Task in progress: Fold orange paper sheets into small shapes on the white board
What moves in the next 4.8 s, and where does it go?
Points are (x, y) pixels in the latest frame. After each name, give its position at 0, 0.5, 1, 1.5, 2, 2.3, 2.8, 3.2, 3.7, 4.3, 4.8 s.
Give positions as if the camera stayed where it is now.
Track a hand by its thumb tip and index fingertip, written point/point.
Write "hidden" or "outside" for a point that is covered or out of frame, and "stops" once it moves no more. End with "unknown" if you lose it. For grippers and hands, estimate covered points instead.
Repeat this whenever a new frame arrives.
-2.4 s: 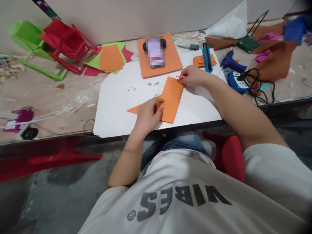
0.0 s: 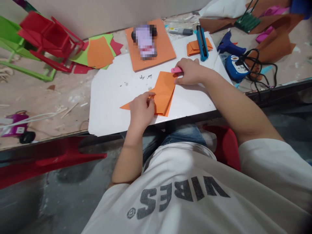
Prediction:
large orange paper sheet: (162, 94) (163, 93) (163, 93) (161, 92) (160, 91) (159, 90) (156, 92) (159, 99) (150, 97) (155, 93) (155, 92)
pink utility knife: (176, 70) (175, 71) (174, 71) (172, 77) (172, 79) (172, 80) (167, 85) (162, 88) (159, 95) (171, 96) (173, 114)
left hand: (150, 100)/(155, 95) (156, 100)/(155, 95) (154, 101)/(156, 94) (159, 103)/(167, 99) (170, 110)/(173, 105) (166, 107)/(169, 97) (166, 107)/(168, 96) (169, 107)/(165, 93) (161, 114)/(167, 107) (163, 113)/(166, 102) (166, 118)/(166, 101)
right hand: (174, 82)/(174, 74) (173, 88)/(173, 75) (173, 90)/(173, 76) (173, 94)/(173, 81) (172, 95)/(172, 82) (172, 96)/(170, 82) (170, 103)/(165, 88) (169, 106)/(154, 85) (164, 114)/(146, 87) (169, 95)/(168, 96) (174, 111)/(174, 114)

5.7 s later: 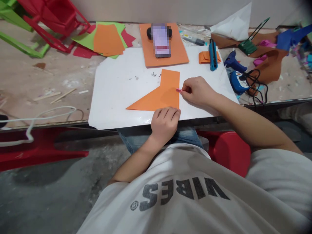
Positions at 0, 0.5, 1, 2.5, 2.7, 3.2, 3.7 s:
large orange paper sheet: (163, 95) (163, 95) (163, 95) (163, 95) (163, 94) (169, 92) (169, 91)
pink utility knife: (179, 91) (180, 76) (180, 71) (180, 72) (179, 69) (178, 91) (179, 107)
left hand: (176, 112)/(180, 112) (176, 112)/(180, 112) (176, 112)/(180, 112) (177, 111)/(179, 112) (180, 114)/(179, 112) (169, 93)/(170, 84) (168, 94)/(170, 84)
right hand: (176, 90)/(184, 95) (176, 75)/(182, 79) (178, 68)/(181, 72) (175, 71)/(179, 76) (173, 68)/(179, 72) (175, 88)/(177, 90) (179, 106)/(176, 109)

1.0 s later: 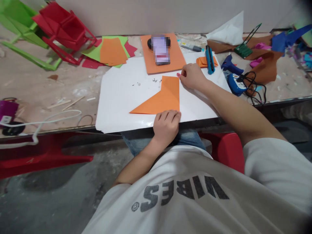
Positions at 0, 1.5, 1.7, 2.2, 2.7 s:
large orange paper sheet: (164, 99) (164, 99) (164, 98) (169, 95) (170, 94)
pink utility knife: (179, 75) (179, 77) (179, 74) (177, 95) (179, 110)
left hand: (177, 115)/(180, 114) (178, 113)/(180, 114) (180, 116)/(180, 115) (169, 97)/(170, 89) (169, 98)/(170, 88)
right hand: (177, 73)/(181, 76) (174, 76)/(179, 80) (172, 73)/(178, 76) (175, 92)/(177, 93) (179, 109)/(177, 112)

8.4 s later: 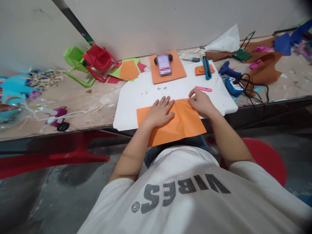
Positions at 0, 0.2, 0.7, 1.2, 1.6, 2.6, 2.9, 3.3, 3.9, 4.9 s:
large orange paper sheet: (173, 122) (173, 122) (174, 121) (169, 117) (166, 117) (163, 115) (162, 114) (161, 113) stops
left hand: (173, 112)/(173, 100) (173, 112)/(174, 101) (174, 112)/(174, 104) (175, 110)/(176, 102) (175, 110)/(176, 100) (178, 111)/(178, 105) (187, 126)/(179, 110) (186, 129)/(180, 108) (181, 123)/(179, 111) (179, 122)/(180, 111)
right hand: (190, 101)/(190, 98) (191, 101)/(190, 98) (191, 100)/(190, 100) (191, 98)/(190, 100) (191, 99)/(188, 100) (192, 102)/(191, 102) (193, 103)/(192, 104) (195, 105)/(193, 106) (195, 108)/(194, 109) (195, 114)/(195, 115)

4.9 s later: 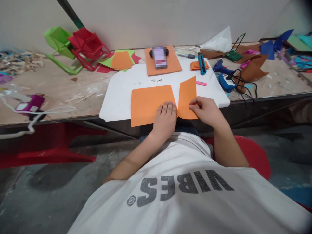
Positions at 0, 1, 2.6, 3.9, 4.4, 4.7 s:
large orange paper sheet: (153, 105) (152, 104) (155, 102) (161, 67) (161, 60) (165, 63)
narrow orange paper strip: (187, 99) (189, 97) (121, 60) stops
left hand: (174, 114)/(174, 104) (171, 115)/(174, 105) (122, 66)/(121, 63) (150, 61)/(146, 66) (146, 59)/(141, 60) (150, 63)/(145, 57)
right hand: (189, 106)/(189, 107) (194, 109)/(193, 110) (171, 114)/(166, 116) (173, 54)/(177, 60) (176, 56)/(183, 60) (171, 55)/(177, 59)

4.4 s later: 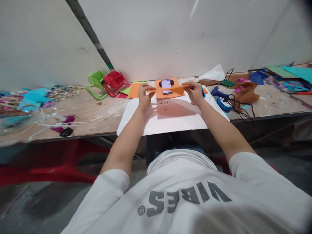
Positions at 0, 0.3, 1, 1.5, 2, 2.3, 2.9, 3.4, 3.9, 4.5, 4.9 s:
large orange paper sheet: (168, 90) (171, 91) (169, 83) (168, 87) (167, 90) (167, 90) (168, 108) (173, 104) (178, 105) (177, 108) (177, 109)
left hand: (157, 90)/(153, 90) (159, 92)/(156, 88) (159, 93)/(156, 94) (158, 91)/(154, 95) (158, 89)/(154, 95) (158, 88)/(151, 88) (169, 111)/(169, 107) (173, 94)/(170, 93) (163, 87)/(164, 86) (164, 89)/(164, 87) (164, 90)/(164, 87)
right hand: (179, 87)/(185, 89) (176, 86)/(180, 88) (179, 84)/(182, 91) (178, 90)/(184, 91) (179, 88)/(185, 89) (179, 89)/(185, 84) (176, 97)/(178, 92) (171, 94)/(172, 90) (172, 94)/(171, 93) stops

